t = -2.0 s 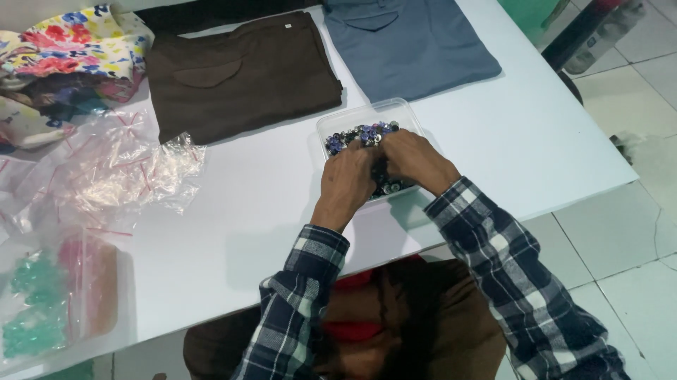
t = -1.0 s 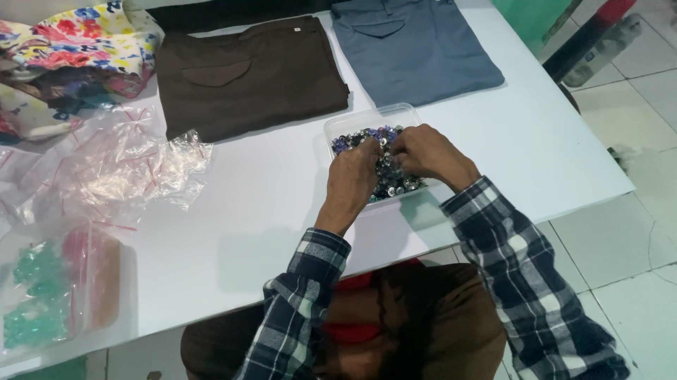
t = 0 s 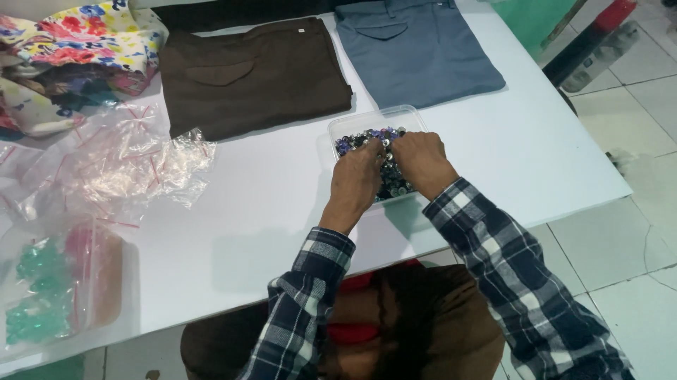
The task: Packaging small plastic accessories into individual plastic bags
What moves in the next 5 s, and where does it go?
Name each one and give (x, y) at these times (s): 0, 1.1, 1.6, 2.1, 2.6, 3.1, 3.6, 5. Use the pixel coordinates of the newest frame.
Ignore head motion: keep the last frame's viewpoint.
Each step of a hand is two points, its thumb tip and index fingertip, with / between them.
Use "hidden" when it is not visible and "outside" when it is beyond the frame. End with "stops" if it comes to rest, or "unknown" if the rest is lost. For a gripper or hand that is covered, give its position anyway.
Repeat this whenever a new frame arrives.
small teal plastic buttons: hidden hidden (324, 159) (289, 185) (264, 205) stops
left hand: (377, 163)/(382, 157) (391, 161)/(396, 149) (319, 164)/(323, 157) (256, 209)/(256, 196) (254, 217)/(241, 193) (365, 178)/(375, 165) (368, 177)/(383, 165) (380, 174)/(386, 151)
right hand: (407, 159)/(408, 159) (401, 156)/(391, 154) (330, 166)/(316, 159) (263, 213)/(248, 184) (263, 217)/(258, 182) (416, 144)/(407, 134) (406, 150)/(406, 150) (387, 159)/(383, 158)

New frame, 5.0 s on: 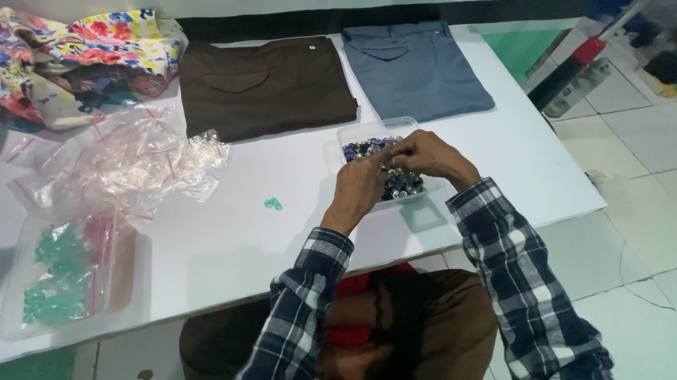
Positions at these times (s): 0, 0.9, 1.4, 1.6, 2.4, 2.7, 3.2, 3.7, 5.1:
left hand: (382, 178)/(388, 157) (275, 220)/(272, 215) (273, 212)/(264, 202) (291, 196)/(285, 186) (379, 180)/(387, 175) (377, 180)/(385, 173) (380, 184)/(382, 183) (380, 184)/(381, 181) (384, 182)/(387, 182)
right hand: (390, 164)/(386, 164) (293, 215)/(292, 207) (278, 212)/(281, 200) (336, 182)/(336, 178) (402, 160)/(401, 156) (399, 146)/(393, 145) (403, 155)/(395, 153) (396, 153)/(394, 149) (402, 157)/(402, 151)

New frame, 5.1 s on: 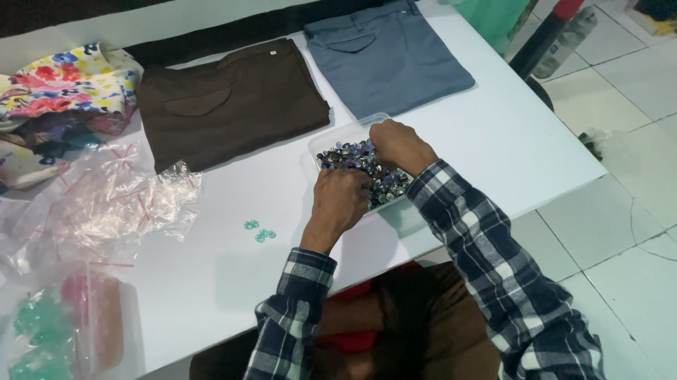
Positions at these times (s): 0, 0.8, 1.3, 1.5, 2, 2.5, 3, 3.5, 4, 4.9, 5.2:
left hand: (364, 191)/(369, 190) (365, 192)/(365, 191) (358, 179)/(353, 157) (364, 172)/(353, 146) (362, 174)/(369, 168) (267, 232)/(263, 227) (255, 256)/(246, 242) (256, 253)/(234, 230) (256, 248)/(253, 242) (246, 245)/(243, 239) (248, 245)/(243, 238)
right hand: (383, 157)/(382, 151) (373, 142)/(372, 143) (365, 147)/(361, 145) (368, 156)/(363, 160) (372, 178)/(366, 170) (291, 240)/(291, 231) (265, 253)/(267, 229) (267, 251)/(263, 227) (266, 247)/(260, 227) (263, 243)/(256, 225) (259, 237)/(260, 217)

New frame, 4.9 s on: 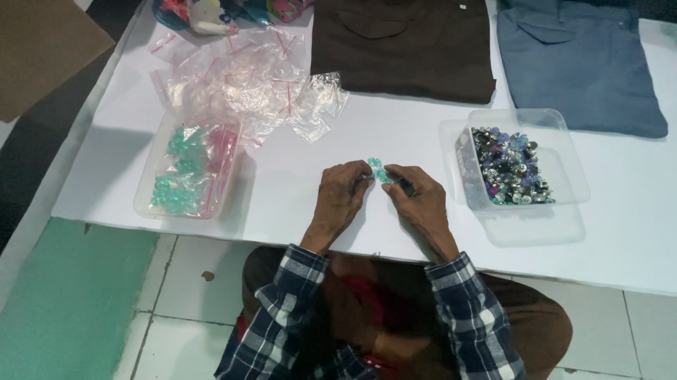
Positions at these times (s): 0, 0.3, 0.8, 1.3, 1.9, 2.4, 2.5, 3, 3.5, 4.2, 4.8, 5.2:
left hand: (369, 180)/(371, 173) (371, 181)/(373, 172) (470, 183)/(474, 177) (506, 161)/(517, 161) (506, 156)/(511, 159) (512, 167)/(511, 163) (514, 169)/(509, 163) (524, 158)/(521, 146) (556, 137)/(569, 129) (373, 189)/(375, 184) (370, 189)/(370, 174) (372, 178)/(370, 166)
right hand: (385, 186)/(386, 166) (386, 178)/(393, 161) (502, 186)/(502, 175) (517, 147)/(518, 146) (571, 147)/(559, 144) (528, 148)/(531, 150) (520, 146)/(524, 150) (538, 143)/(541, 149) (558, 146)/(563, 132) (385, 192)/(384, 180) (390, 192)/(401, 168) (384, 181)/(392, 161)

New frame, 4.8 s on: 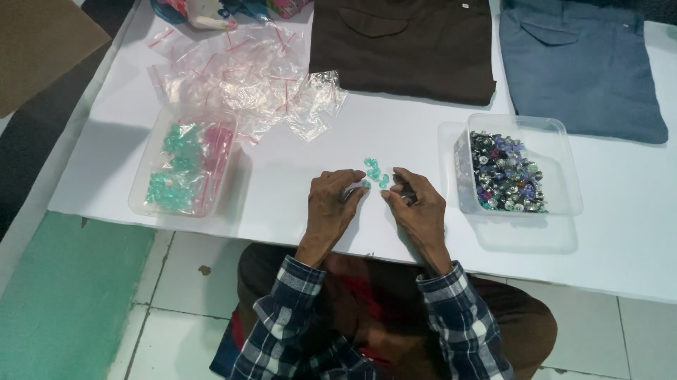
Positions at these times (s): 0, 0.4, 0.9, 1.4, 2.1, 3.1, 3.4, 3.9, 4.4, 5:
left hand: (365, 189)/(364, 175) (366, 179)/(365, 166) (364, 181)/(363, 167) (364, 182)/(365, 167) (365, 180)/(366, 165) (372, 188)/(368, 164) (429, 190)/(431, 177) (483, 188)/(499, 189) (485, 196)/(496, 196) (486, 198)/(493, 200)
right hand: (385, 193)/(396, 169) (379, 182)/(388, 162) (384, 185)/(389, 164) (381, 186)/(386, 164) (379, 182)/(386, 159) (388, 184)/(401, 161) (496, 190)/(495, 182) (534, 185)/(532, 176) (531, 181)/(522, 175) (509, 140)/(498, 129)

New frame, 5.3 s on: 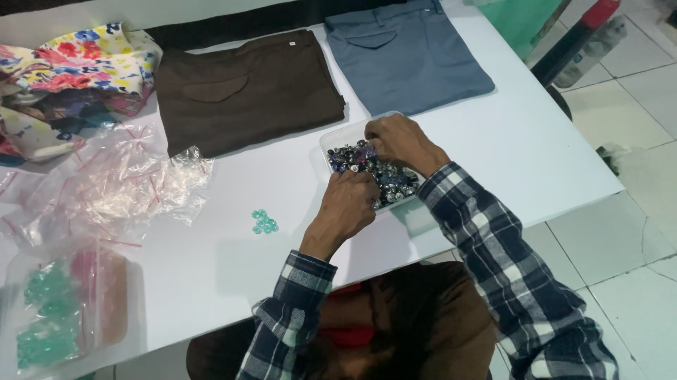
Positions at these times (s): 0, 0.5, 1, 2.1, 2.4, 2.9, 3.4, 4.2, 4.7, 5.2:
left hand: (368, 203)/(376, 201) (368, 202)/(379, 200) (378, 176)/(379, 159) (265, 235)/(257, 232) (256, 243)/(250, 237) (254, 246)/(238, 227) (255, 241)/(241, 225) (215, 236)/(212, 226) (207, 229)/(209, 217) (215, 218)/(206, 212)
right hand: (376, 141)/(366, 137) (384, 175)/(388, 166) (384, 164)/(381, 170) (285, 248)/(282, 242) (263, 243)/(266, 229) (267, 246)/(270, 218) (258, 243)/(258, 219) (243, 210)/(245, 202) (196, 171)/(203, 158) (218, 171)/(223, 167)

